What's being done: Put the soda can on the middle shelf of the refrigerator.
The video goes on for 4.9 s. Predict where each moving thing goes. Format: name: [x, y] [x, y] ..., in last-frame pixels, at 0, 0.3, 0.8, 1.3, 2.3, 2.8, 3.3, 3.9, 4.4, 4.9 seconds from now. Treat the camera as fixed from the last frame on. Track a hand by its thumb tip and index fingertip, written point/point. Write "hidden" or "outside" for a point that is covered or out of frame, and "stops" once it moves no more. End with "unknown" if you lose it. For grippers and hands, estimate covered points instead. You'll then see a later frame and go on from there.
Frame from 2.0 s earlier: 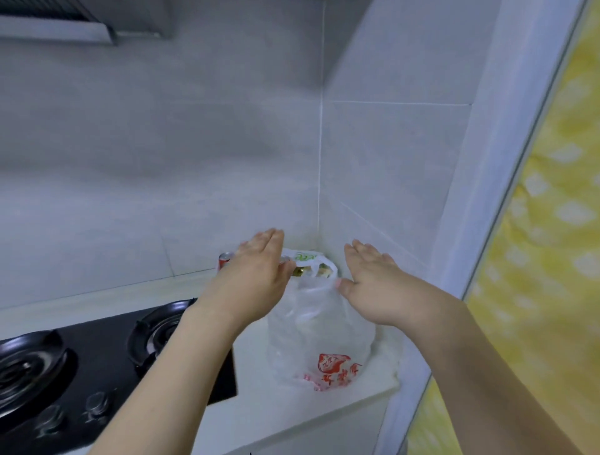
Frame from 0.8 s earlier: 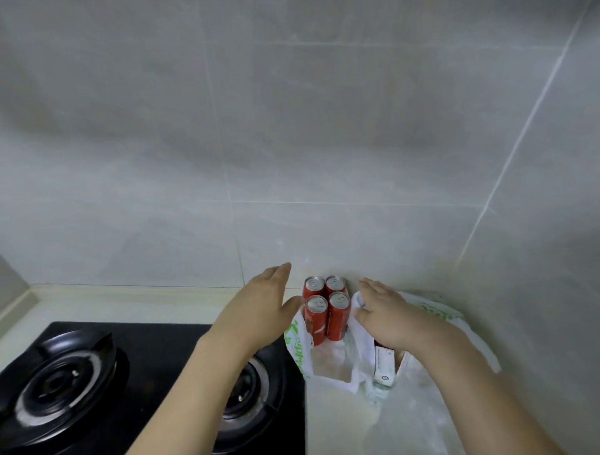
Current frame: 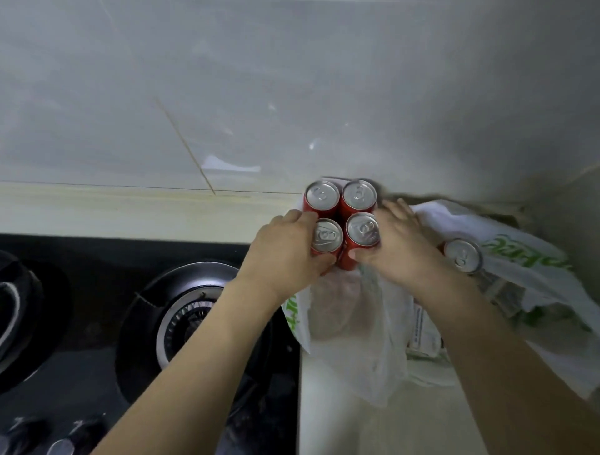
red soda can: [325, 244] [326, 245] [310, 263] hidden hidden hidden hidden hidden hidden hidden
red soda can: [358, 240] [360, 241] [409, 245] hidden hidden hidden hidden hidden hidden hidden
left hand: [333, 256]/[317, 226] [341, 255]/[317, 232] [336, 261]/[299, 223] unknown
right hand: [346, 253]/[366, 209] [345, 254]/[365, 211] [380, 243]/[415, 198] unknown

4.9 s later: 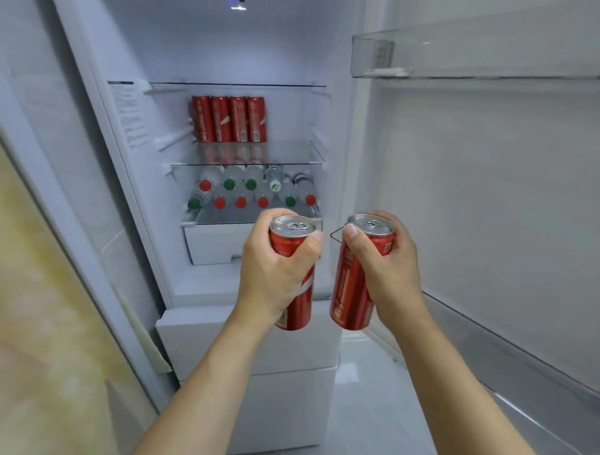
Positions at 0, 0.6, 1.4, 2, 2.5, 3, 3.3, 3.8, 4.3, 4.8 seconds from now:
red soda can: [293, 273] [230, 190] [233, 122] [251, 120] [259, 116] [267, 117] stops
red soda can: [360, 272] [275, 185] [266, 121] [279, 121] [286, 121] stops
left hand: [319, 232]/[302, 218] [249, 163]/[237, 158] [244, 100]/[230, 95] [264, 100]/[251, 99] [269, 107]/[255, 101] [272, 120]/[256, 106] [267, 127]/[270, 124] [271, 134]/[272, 129] [271, 133]/[271, 131] [269, 133]/[269, 132]
right hand: [343, 228]/[357, 218] [266, 157]/[279, 152] [261, 97]/[272, 96] [272, 101]/[284, 101] [282, 100]/[293, 102] [287, 108]/[295, 107] [290, 112]/[297, 111] [292, 127]/[298, 125] [292, 129]/[297, 126] [290, 127]/[293, 130]

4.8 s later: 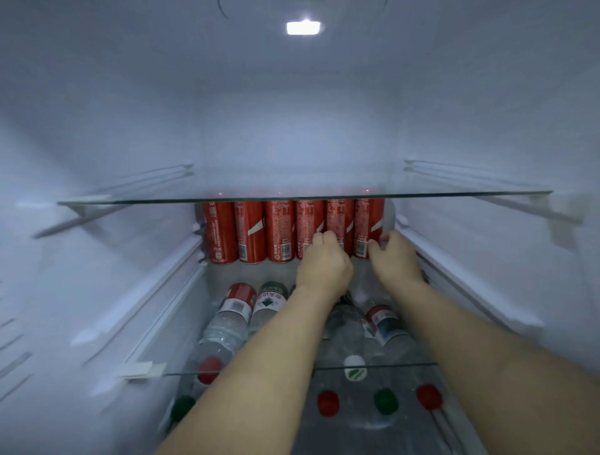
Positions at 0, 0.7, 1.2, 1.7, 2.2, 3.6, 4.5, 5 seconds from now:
left hand: [334, 250]/[332, 246] [273, 324]/[262, 286] [232, 395]/[224, 330] outside unknown
right hand: [371, 238]/[374, 240] [349, 331]/[366, 277] [315, 413]/[333, 339] outside/[227, 412] unknown

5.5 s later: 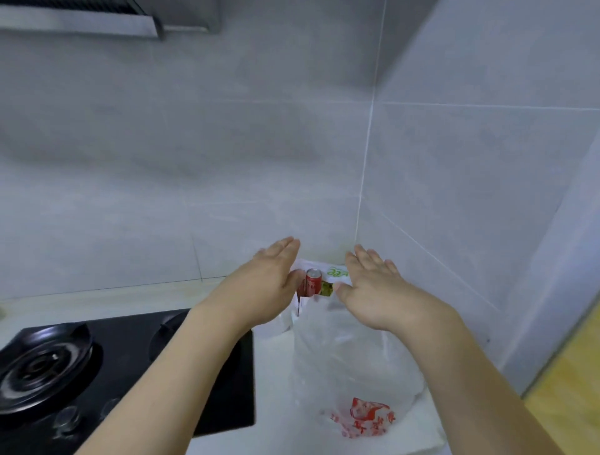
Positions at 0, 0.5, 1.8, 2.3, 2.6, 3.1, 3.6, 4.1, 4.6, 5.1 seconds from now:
red soda can: hidden hidden [257, 281] [256, 280] [256, 265] [238, 230] [195, 242] [164, 246] [38, 304] outside
red soda can: hidden hidden [271, 273] [272, 272] [275, 256] [274, 230] [253, 233] [224, 232] [136, 266] outside
left hand: [302, 265]/[297, 233] [275, 241]/[273, 224] [258, 270]/[260, 258] [263, 272]/[259, 260] [262, 258]/[257, 246] [249, 210]/[235, 203] [207, 205]/[190, 198] [179, 203]/[159, 198] [59, 238]/[20, 237] outside
right hand: [337, 276]/[346, 246] [304, 246]/[314, 229] [266, 271]/[271, 263] [265, 271]/[269, 260] [267, 256]/[272, 247] [265, 216]/[270, 210] [238, 201]/[243, 203] [202, 199]/[205, 199] [96, 226]/[100, 226] outside

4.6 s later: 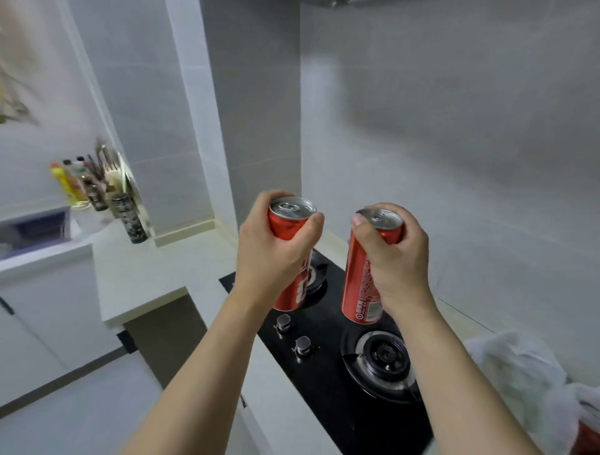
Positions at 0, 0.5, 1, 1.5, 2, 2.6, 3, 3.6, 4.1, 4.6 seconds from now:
red soda can: [291, 253] [38, 295] outside hidden hidden hidden hidden hidden hidden hidden
red soda can: [370, 265] [127, 290] outside hidden hidden hidden hidden hidden hidden hidden
left hand: [320, 214]/[298, 199] [66, 240]/[41, 220] outside unknown
right hand: [353, 216]/[360, 214] [108, 233]/[142, 227] outside unknown

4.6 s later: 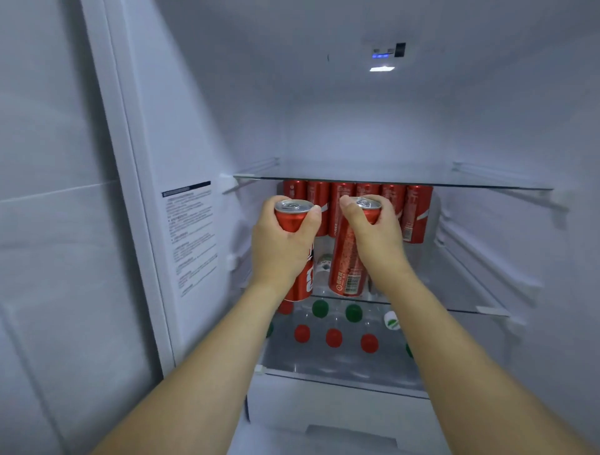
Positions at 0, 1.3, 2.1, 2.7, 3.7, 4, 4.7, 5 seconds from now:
red soda can: [295, 250] [295, 212] [295, 209] [294, 209] [291, 218] stops
red soda can: [354, 247] [322, 213] [319, 212] [319, 212] [318, 219] stops
left hand: [316, 206]/[297, 202] [290, 183]/[285, 185] [292, 194]/[288, 198] [294, 194]/[287, 196] [275, 299]/[266, 267] [268, 310]/[260, 272] outside/[105, 370] outside
right hand: [345, 195]/[356, 195] [322, 189]/[335, 180] [317, 196]/[334, 182] [317, 196]/[334, 182] [331, 309]/[346, 278] [314, 323]/[328, 285] [195, 439]/[217, 352] outside

